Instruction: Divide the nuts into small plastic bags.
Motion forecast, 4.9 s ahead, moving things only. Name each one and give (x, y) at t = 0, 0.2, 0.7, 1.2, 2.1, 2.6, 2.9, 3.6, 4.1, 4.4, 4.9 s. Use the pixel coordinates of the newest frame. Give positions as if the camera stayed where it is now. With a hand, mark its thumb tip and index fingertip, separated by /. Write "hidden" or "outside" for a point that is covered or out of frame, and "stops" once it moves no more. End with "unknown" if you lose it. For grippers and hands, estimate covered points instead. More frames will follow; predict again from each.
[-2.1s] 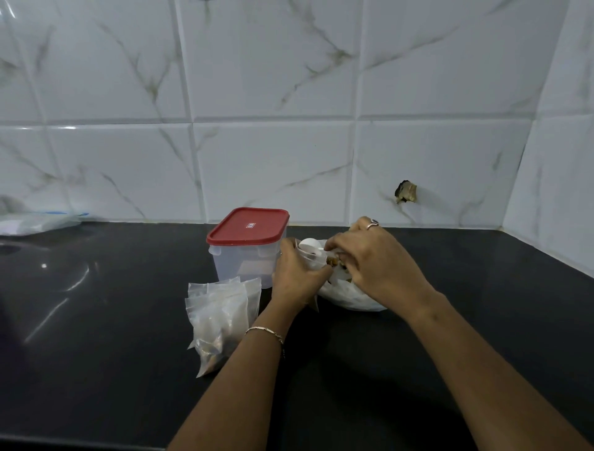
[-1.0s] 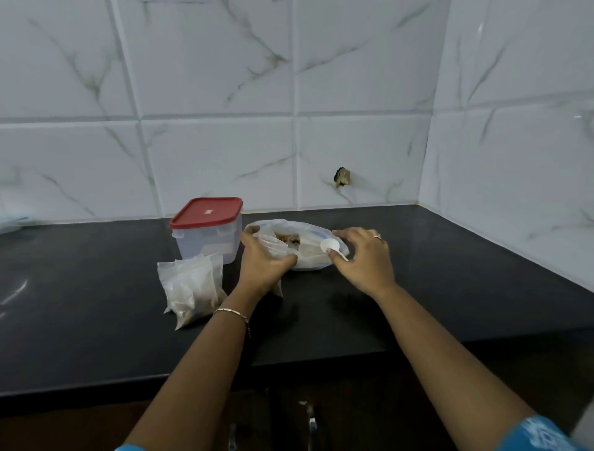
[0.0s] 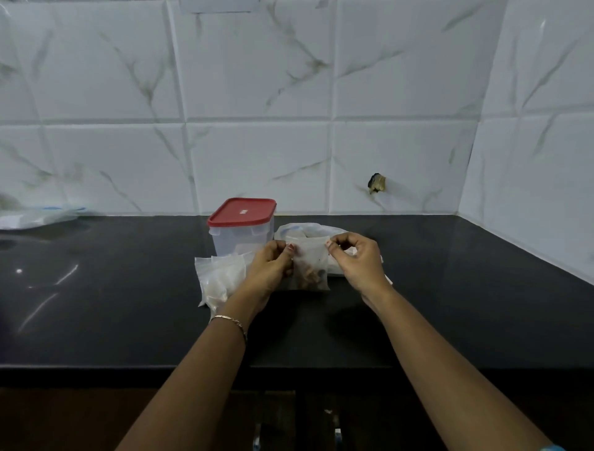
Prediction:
small clear bag of nuts: (307, 265) (306, 265) (306, 264) (304, 269) (313, 265) (314, 265) (315, 266) (312, 269) (311, 270) (306, 265) (253, 277)
left hand: (294, 245)/(297, 251) (294, 242)/(298, 246) (298, 243)/(300, 243) (305, 249)/(305, 249) (294, 244)/(294, 244) (297, 243)/(300, 243) (305, 248)/(307, 248) (306, 247)/(308, 248) (308, 250)/(308, 248) (297, 245)/(297, 251) (235, 255)/(236, 260)
right hand: (328, 242)/(328, 246) (326, 241)/(325, 243) (325, 239)/(323, 244) (315, 247)/(314, 245) (331, 240)/(330, 246) (323, 242)/(323, 245) (323, 242)/(322, 244) (314, 246)/(314, 243) (312, 248)/(313, 245) (322, 245)/(323, 246) (272, 250)/(276, 257)

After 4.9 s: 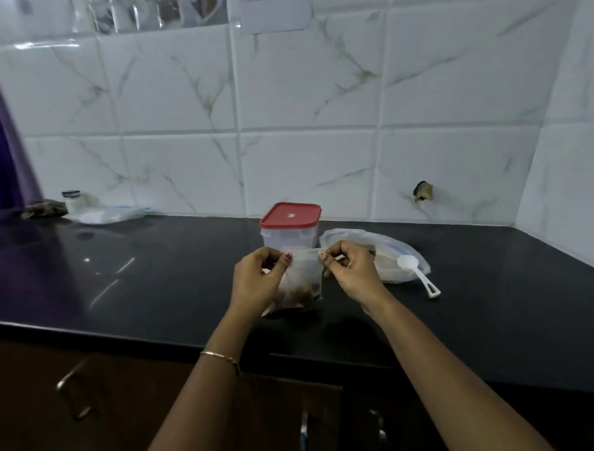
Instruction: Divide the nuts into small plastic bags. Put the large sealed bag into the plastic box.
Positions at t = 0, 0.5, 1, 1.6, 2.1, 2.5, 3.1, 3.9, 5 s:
small clear bag of nuts: (302, 277) (292, 290) stops
white plastic spoon: (419, 273) (419, 273) (420, 275) (472, 262) (491, 277) (490, 270) stops
large zip bag with blue seal: (379, 255) (379, 255) (379, 255) (391, 259) (378, 257) (377, 253) (382, 249) (393, 223) (391, 222)
left hand: (287, 255)/(288, 260) (276, 262)/(268, 262) (385, 278)/(381, 253) (390, 262)/(377, 245) (337, 250)/(322, 250) (337, 242)/(334, 239) (331, 241)/(327, 233) (347, 213)/(343, 206) (330, 176)/(339, 175)
right hand: (321, 253)/(324, 260) (326, 257)/(325, 254) (420, 282)/(437, 272) (475, 275)/(478, 276) (492, 283)/(493, 278) (459, 262)/(448, 259) (422, 259)/(424, 258) (442, 193)/(445, 194) (456, 177)/(464, 175)

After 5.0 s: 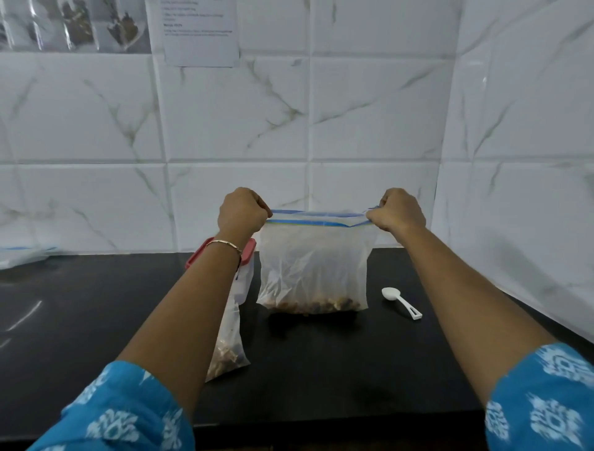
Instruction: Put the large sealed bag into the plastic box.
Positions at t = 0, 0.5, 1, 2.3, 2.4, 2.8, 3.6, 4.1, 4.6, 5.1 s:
left hand: (258, 214)/(268, 213) (261, 212)/(267, 211) (255, 207)/(257, 204) (277, 189)/(266, 187) (273, 189)/(253, 195) (254, 201)/(245, 199) (278, 205)/(267, 205) (265, 211)/(264, 208) (258, 179)/(258, 190) (264, 203)/(262, 194)
right hand: (373, 213)/(380, 211) (369, 209)/(373, 211) (369, 208)/(371, 199) (370, 187)/(369, 187) (367, 187)/(376, 190) (383, 198)/(379, 199) (365, 199)/(365, 196) (368, 199)/(370, 197) (376, 174)/(384, 187) (373, 191)/(372, 196)

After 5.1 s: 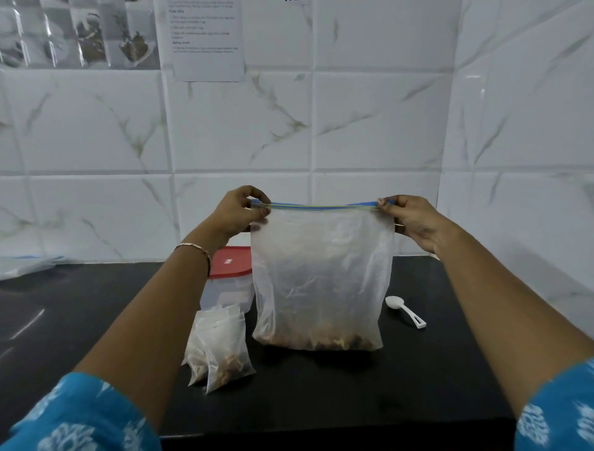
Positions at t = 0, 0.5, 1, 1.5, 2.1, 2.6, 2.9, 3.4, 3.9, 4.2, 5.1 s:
large zip bag with blue seal: (320, 276) (319, 274) (315, 275) (313, 273) (322, 270) (323, 275) (320, 271) (329, 307) (327, 307) stops
left hand: (270, 213)/(268, 204) (286, 213)/(268, 213) (276, 191)/(264, 194) (281, 195)/(272, 188) (273, 202)/(264, 199) (269, 253)/(272, 263) (263, 246)/(268, 249) (270, 293)/(277, 285) (297, 301)/(295, 302) (295, 288)/(290, 296) (321, 315)/(310, 295)
right hand: (376, 201)/(375, 206) (372, 195)/(372, 197) (365, 203)/(360, 198) (364, 197)/(365, 191) (365, 207)/(365, 217) (370, 259)/(374, 270) (373, 242)/(366, 253) (376, 309)/(375, 283) (362, 307)/(356, 306) (360, 288)/(374, 302) (330, 328)/(325, 293)

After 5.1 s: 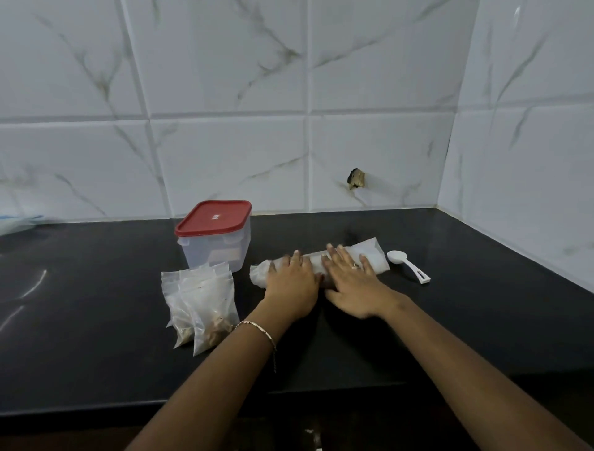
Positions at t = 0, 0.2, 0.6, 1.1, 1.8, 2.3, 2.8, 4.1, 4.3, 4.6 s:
large zip bag with blue seal: (319, 263) (319, 260) (321, 249) (316, 239) (294, 259) stops
clear plastic box: (216, 245) (216, 245) (216, 245) (216, 245) (210, 244) (229, 197) (330, 275) (335, 290) (335, 288) (334, 284)
red plastic lid: (214, 217) (214, 217) (214, 217) (214, 217) (210, 216) (228, 160) (327, 235) (337, 249) (336, 247) (336, 243)
left hand: (317, 273)/(306, 251) (321, 268)/(311, 246) (319, 262)/(312, 242) (312, 254)/(302, 226) (189, 225)/(191, 234) (189, 165)/(199, 172) (290, 220)/(297, 227) (306, 305)/(285, 240) (312, 306)/(289, 243) (310, 308)/(289, 243)
right hand: (327, 285)/(322, 249) (324, 276)/(321, 247) (322, 265)/(321, 240) (315, 253)/(313, 221) (237, 199)/(245, 209) (274, 150)/(281, 142) (366, 210)/(369, 224) (284, 265)/(309, 263) (286, 248)/(312, 262) (293, 230)/(309, 232)

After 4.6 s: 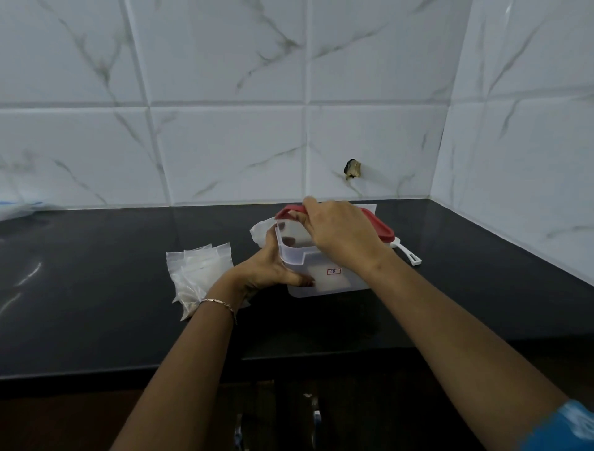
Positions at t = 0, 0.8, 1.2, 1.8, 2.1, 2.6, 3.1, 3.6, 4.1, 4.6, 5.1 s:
large zip bag with blue seal: (292, 228) (292, 228) (292, 228) (292, 228) (332, 212) (329, 215) (322, 220) (346, 163) (390, 203) (402, 261) (387, 265)
clear plastic box: (331, 262) (345, 257) (358, 259) stops
red plastic lid: (335, 217) (507, 222) (514, 262) (499, 259) stops
left hand: (309, 285)/(289, 226) (328, 285)/(292, 223) (344, 285)/(315, 221) (286, 239)/(297, 212) (294, 219)/(297, 211) (297, 228)/(283, 228) (289, 237)/(262, 244) (293, 170)/(289, 179) (322, 200)/(313, 211) (326, 229)/(324, 214) (349, 235)/(330, 230)
right hand: (294, 209)/(308, 212) outside/(575, 206) (551, 267)/(569, 265) (430, 197)/(415, 188) (375, 194)/(360, 204) (358, 224)/(356, 224) (356, 233)/(358, 231) (374, 161)/(376, 157) (412, 182)/(408, 171) (394, 217)/(388, 216) (371, 253)/(380, 241)

